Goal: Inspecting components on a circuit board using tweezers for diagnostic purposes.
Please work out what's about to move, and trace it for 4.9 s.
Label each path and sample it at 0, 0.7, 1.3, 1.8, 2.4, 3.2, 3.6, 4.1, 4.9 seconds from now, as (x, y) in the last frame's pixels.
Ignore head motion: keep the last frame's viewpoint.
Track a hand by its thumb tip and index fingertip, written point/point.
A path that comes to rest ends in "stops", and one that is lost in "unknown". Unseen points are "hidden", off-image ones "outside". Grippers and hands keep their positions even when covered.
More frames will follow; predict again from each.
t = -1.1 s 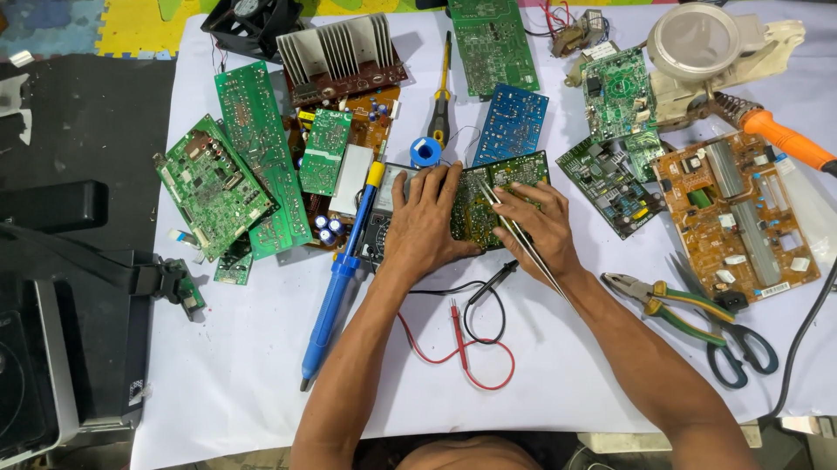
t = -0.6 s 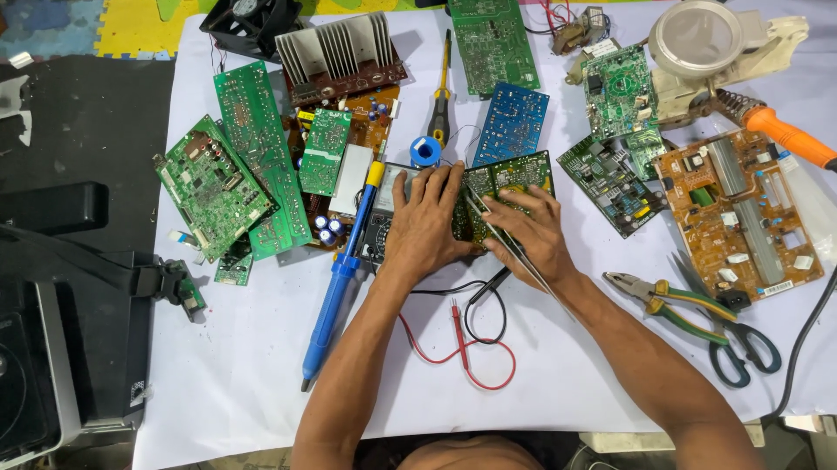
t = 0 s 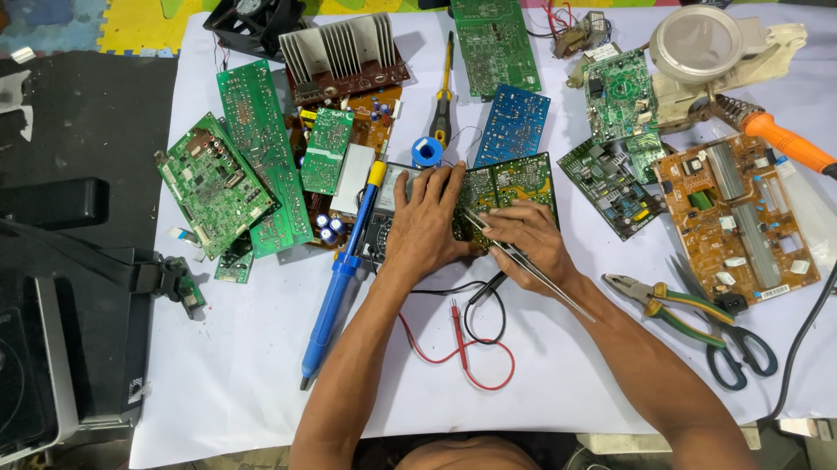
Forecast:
long metal tweezers: (526, 264) (511, 248) (511, 248) (513, 249) (520, 253) (518, 256) (522, 246) (524, 246) (531, 236)
left hand: (480, 254)/(463, 165) (481, 254)/(462, 165) (479, 255)/(462, 164) (480, 254)/(451, 152) (474, 253)/(466, 155) (457, 243)/(459, 159) (464, 246)/(460, 157) (468, 247)/(459, 158) (470, 250)/(463, 159)
right hand: (489, 247)/(480, 232) (487, 241)/(481, 222) (486, 241)/(482, 220) (484, 233)/(481, 211) (485, 234)/(482, 214) (485, 242)/(478, 227) (490, 230)/(484, 215) (488, 231)/(482, 218) (497, 219)/(493, 204)

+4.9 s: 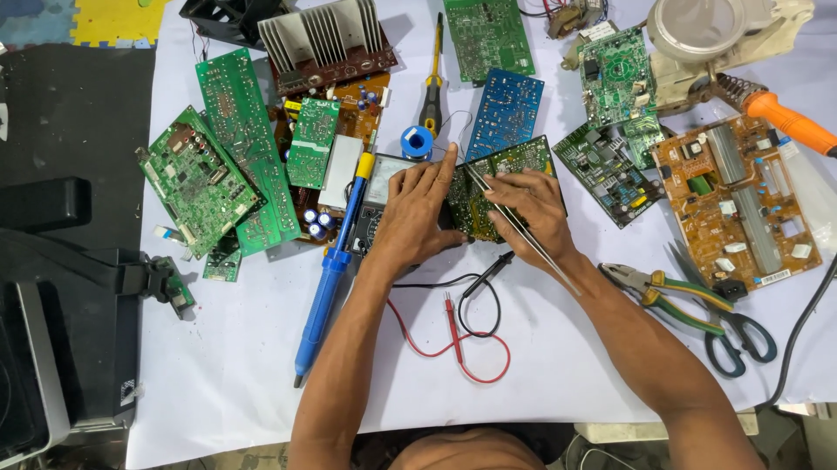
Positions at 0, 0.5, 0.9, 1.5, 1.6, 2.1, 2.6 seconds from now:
long metal tweezers: (522, 228) (516, 234) (541, 238) (576, 281) stops
red multimeter probe with lead: (454, 330) (454, 330) (454, 330) (451, 345) (449, 331) (397, 279) (433, 264)
black multimeter probe with lead: (489, 273) (489, 273) (489, 273) (489, 273) (489, 273) (539, 202) (495, 278)
left hand: (463, 241)/(452, 149) (462, 240)/(453, 148) (458, 238)/(449, 152) (438, 340)/(453, 334) (439, 336)/(452, 321) (409, 292)/(411, 265) (399, 248)/(438, 237)
right hand: (489, 210)/(484, 195) (483, 218)/(477, 206) (497, 220)/(494, 209) (606, 237)/(573, 222) (545, 261)/(525, 247) (565, 187)/(566, 189) (459, 270)/(442, 253)

